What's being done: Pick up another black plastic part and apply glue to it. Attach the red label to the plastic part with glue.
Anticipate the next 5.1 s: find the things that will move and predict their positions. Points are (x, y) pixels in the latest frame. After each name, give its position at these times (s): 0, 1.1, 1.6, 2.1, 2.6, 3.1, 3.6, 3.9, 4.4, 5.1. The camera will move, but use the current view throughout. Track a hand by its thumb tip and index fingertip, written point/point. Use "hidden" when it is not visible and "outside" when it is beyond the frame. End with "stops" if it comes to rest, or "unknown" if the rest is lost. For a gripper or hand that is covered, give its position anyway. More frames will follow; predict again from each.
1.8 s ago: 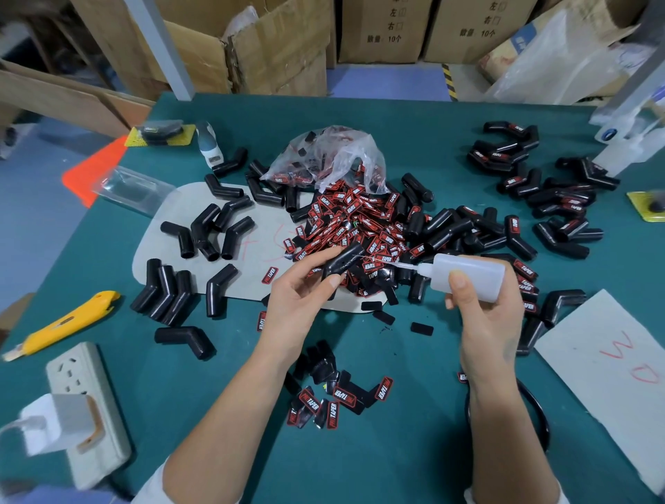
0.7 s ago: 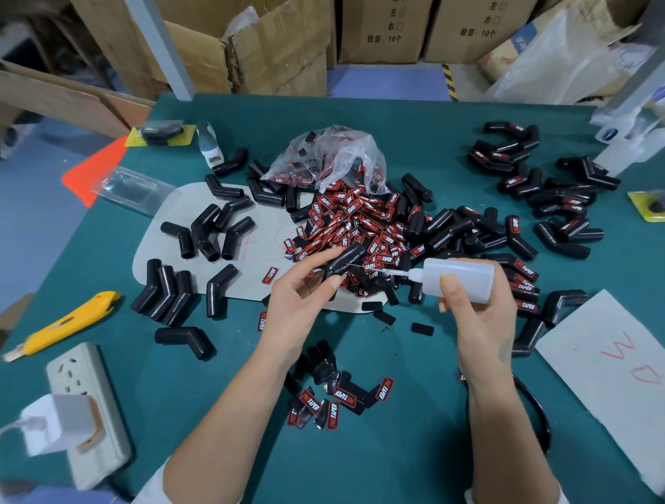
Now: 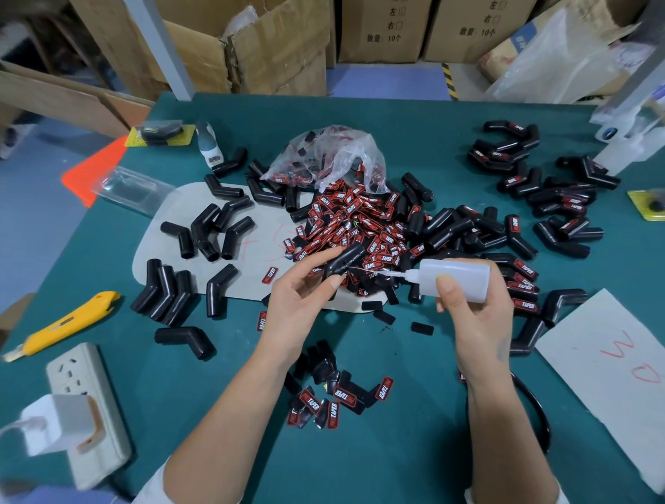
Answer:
left hand: (339, 276)/(340, 247) (337, 272)/(336, 245) (335, 272)/(334, 245) (335, 270)/(333, 246) (332, 269)/(334, 247) (336, 276)/(337, 247) (341, 283)/(339, 261) (341, 279)/(339, 257) (342, 275)/(336, 251) (338, 274)/(334, 253)
right hand: (444, 274)/(447, 266) (449, 272)/(452, 264) (448, 272)/(451, 265) (450, 271)/(454, 264) (459, 266)/(461, 259) (433, 281)/(443, 260) (447, 285)/(468, 272) (483, 264)/(525, 244) (386, 299)/(385, 290) (379, 304)/(377, 296)

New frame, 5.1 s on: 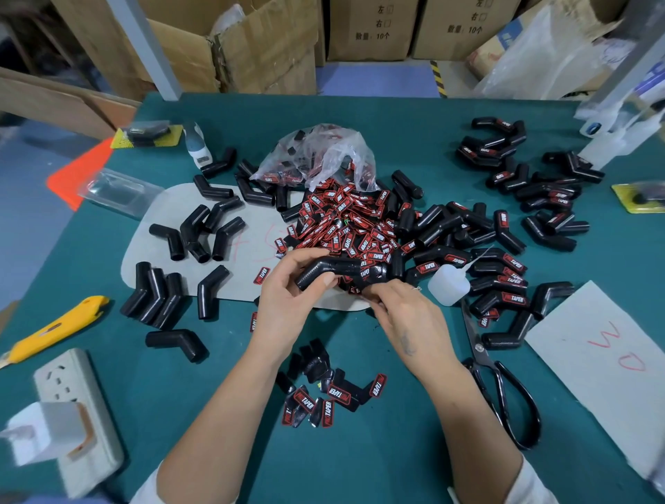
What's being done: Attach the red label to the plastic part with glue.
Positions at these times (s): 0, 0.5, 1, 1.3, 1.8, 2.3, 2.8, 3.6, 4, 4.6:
black angled plastic part: (327, 266) (319, 264) (322, 260) (326, 262) (341, 284) (341, 276) (345, 281) (349, 283) stops
left hand: (329, 273)/(325, 251) (324, 269)/(319, 253) (320, 265)/(306, 233) (324, 271)/(311, 227) (340, 288)/(330, 234) (339, 280)/(320, 225) (342, 288)/(338, 235) (346, 299)/(344, 244) (351, 300)/(350, 244) (353, 301)/(354, 244)
right hand: (371, 302)/(369, 294) (373, 299)/(364, 277) (370, 296)/(378, 294) (381, 288)/(379, 279) (380, 315)/(361, 297) (371, 295)/(376, 286) (365, 304)/(372, 297) (364, 308)/(380, 296) stops

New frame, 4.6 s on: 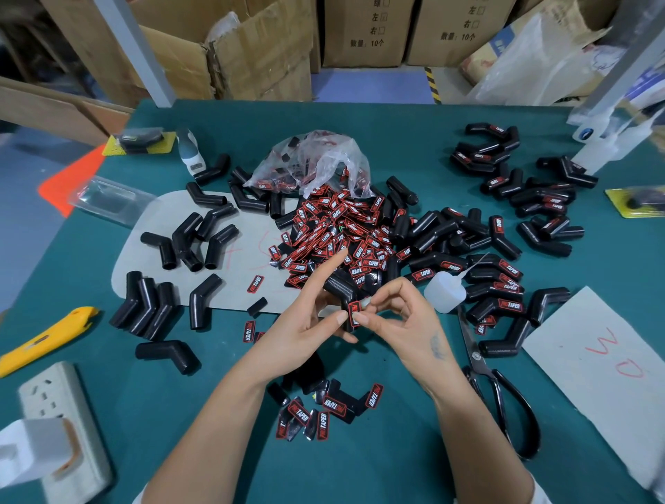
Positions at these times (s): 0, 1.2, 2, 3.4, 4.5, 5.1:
black angled plastic part: (344, 292) (344, 293) (344, 293) (322, 276) (334, 285) (339, 290)
red TAPER label with black back: (354, 313) (354, 312) (354, 310) (343, 286) (354, 293) (359, 297)
left hand: (348, 309)/(349, 251) (345, 308)/(350, 253) (347, 306)/(345, 254) (333, 285)/(308, 243) (344, 293)/(340, 271) (347, 300)/(344, 278)
right hand: (354, 316)/(372, 305) (354, 315)/(372, 306) (354, 314)/(372, 305) (365, 294)/(350, 291) (356, 302)/(354, 294) (358, 307)/(353, 301)

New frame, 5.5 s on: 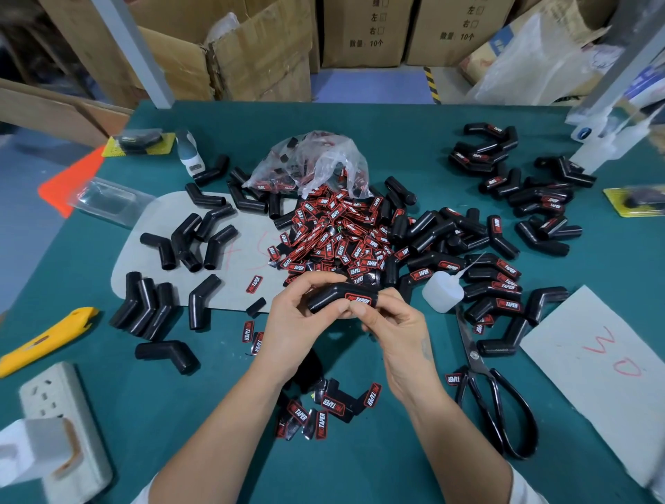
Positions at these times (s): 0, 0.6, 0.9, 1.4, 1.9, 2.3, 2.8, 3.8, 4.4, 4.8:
black angled plastic part: (338, 292) (336, 291) (336, 291) (337, 294) (339, 296) (336, 297) (336, 298) (332, 300) stops
left hand: (348, 300)/(343, 277) (345, 301)/(343, 279) (345, 300)/(342, 279) (347, 301)/(345, 279) (347, 305)/(349, 282) (347, 303)/(346, 284) (346, 299)/(351, 289) (341, 297)/(348, 291) stops
right hand: (351, 304)/(348, 306) (351, 308)/(346, 303) (354, 305)/(346, 301) (349, 309)/(346, 299) (352, 305)/(346, 302) (351, 305)/(344, 297) (353, 306)/(346, 303) (355, 300)/(360, 331) (360, 298)/(362, 327) (362, 297)/(363, 326)

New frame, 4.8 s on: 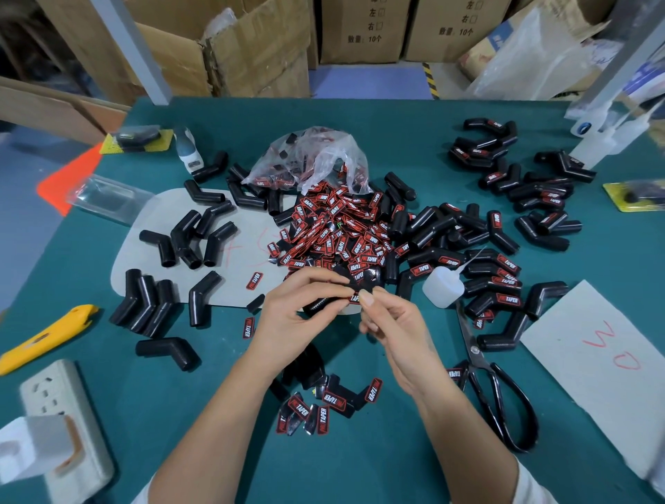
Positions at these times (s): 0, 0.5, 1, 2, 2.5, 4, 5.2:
right hand: (363, 293)/(363, 321) (368, 294)/(367, 279) (360, 299)/(358, 285) (360, 296)/(361, 284) (359, 298)/(357, 288) (358, 299)/(359, 267) (362, 296)/(364, 270)

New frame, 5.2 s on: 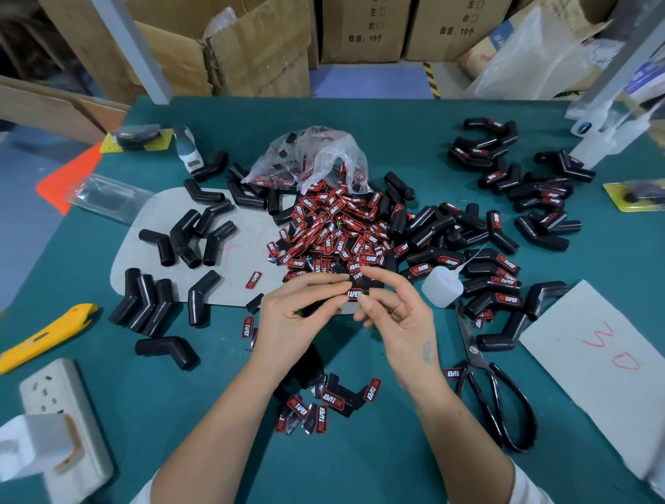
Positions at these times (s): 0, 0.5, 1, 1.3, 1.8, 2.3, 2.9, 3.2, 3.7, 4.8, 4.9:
left hand: (340, 295)/(343, 281) (338, 296)/(343, 282) (336, 298)/(347, 282) (337, 295)/(348, 279) (346, 297)/(341, 265) (344, 296)/(343, 272) (340, 294)/(344, 288) (342, 296)/(343, 287) (340, 298)/(344, 289) (336, 290)/(341, 276) (337, 293)/(342, 272)
right hand: (361, 296)/(363, 270) (362, 297)/(361, 268) (355, 300)/(363, 264) (360, 296)/(365, 259) (354, 299)/(366, 258) (368, 290)/(371, 256) (365, 295)/(362, 283) (366, 295)/(363, 283) (364, 296)/(360, 262) (367, 294)/(367, 268) (367, 293)/(370, 269)

